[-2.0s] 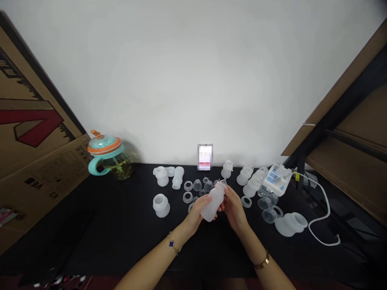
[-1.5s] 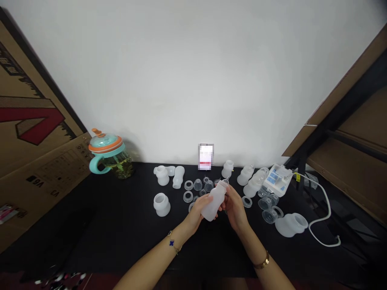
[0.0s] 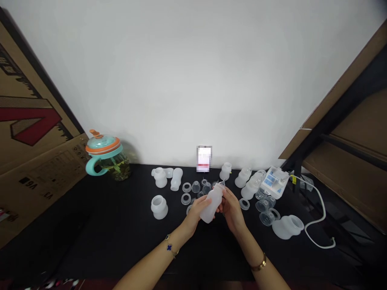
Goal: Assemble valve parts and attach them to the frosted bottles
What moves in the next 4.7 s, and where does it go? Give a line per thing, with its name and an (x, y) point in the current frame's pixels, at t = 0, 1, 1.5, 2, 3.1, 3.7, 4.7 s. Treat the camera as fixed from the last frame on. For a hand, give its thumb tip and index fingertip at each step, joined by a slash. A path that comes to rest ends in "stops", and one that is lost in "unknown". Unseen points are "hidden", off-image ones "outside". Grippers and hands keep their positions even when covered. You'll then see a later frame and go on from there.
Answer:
left hand: (213, 197)/(218, 200) (214, 199)/(218, 199) (217, 202)/(219, 200) (217, 202)/(219, 199) (217, 204)/(218, 198) (216, 202)/(217, 198) (214, 200)/(215, 195)

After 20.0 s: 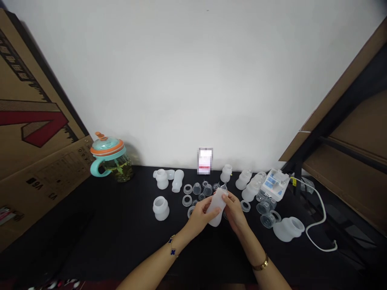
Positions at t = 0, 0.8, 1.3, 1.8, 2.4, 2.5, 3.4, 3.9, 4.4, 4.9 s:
frosted baby bottle with nipple and collar: (216, 207) (218, 208) (218, 209) (214, 204) (208, 197) (208, 196) (205, 194) (205, 194) stops
clear plastic bottle cap: hidden hidden hidden hidden hidden hidden (219, 199) (218, 198) (219, 197) (231, 191)
left hand: (221, 208)/(222, 197) (222, 210)/(224, 200) (223, 211)/(224, 199) (218, 204)/(218, 194) (209, 195)/(211, 189) (210, 195)/(212, 189) (205, 190)/(208, 191) (205, 191)/(209, 191) (207, 192)/(209, 191) (208, 192)/(210, 193)
right hand: (222, 194)/(217, 192) (221, 195)/(220, 194) (220, 196)/(221, 194) (220, 193)/(215, 190) (213, 201)/(210, 189) (213, 200)/(210, 189) (231, 187)/(230, 184) (218, 199)/(219, 189) (217, 198)/(219, 192) (232, 184)/(226, 186)

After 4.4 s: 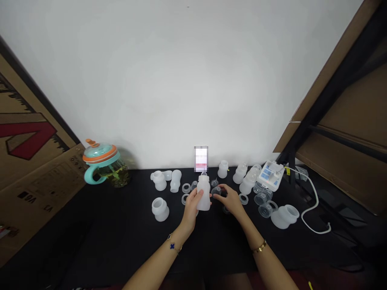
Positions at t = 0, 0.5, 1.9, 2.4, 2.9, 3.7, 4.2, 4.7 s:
frosted baby bottle with nipple and collar: (204, 193) (204, 193) (207, 195) (205, 192) (204, 191) (206, 193) (206, 193) (212, 199)
clear plastic bottle cap: (216, 193) (227, 186) (223, 183) (218, 186) (217, 186) (218, 187) (219, 185) (231, 179)
left hand: (204, 189)/(207, 188) (205, 189)/(208, 189) (209, 193)/(210, 189) (206, 192)/(204, 186) (203, 188)/(206, 189) (206, 191)/(205, 187) (207, 192)/(206, 188) (211, 195)/(212, 194)
right hand: (215, 194)/(217, 187) (229, 179)/(223, 182) (225, 181)/(221, 179) (220, 185)/(217, 185) (221, 184)/(215, 185) (221, 184)/(217, 185) (222, 184)/(218, 183) (233, 179)/(231, 178)

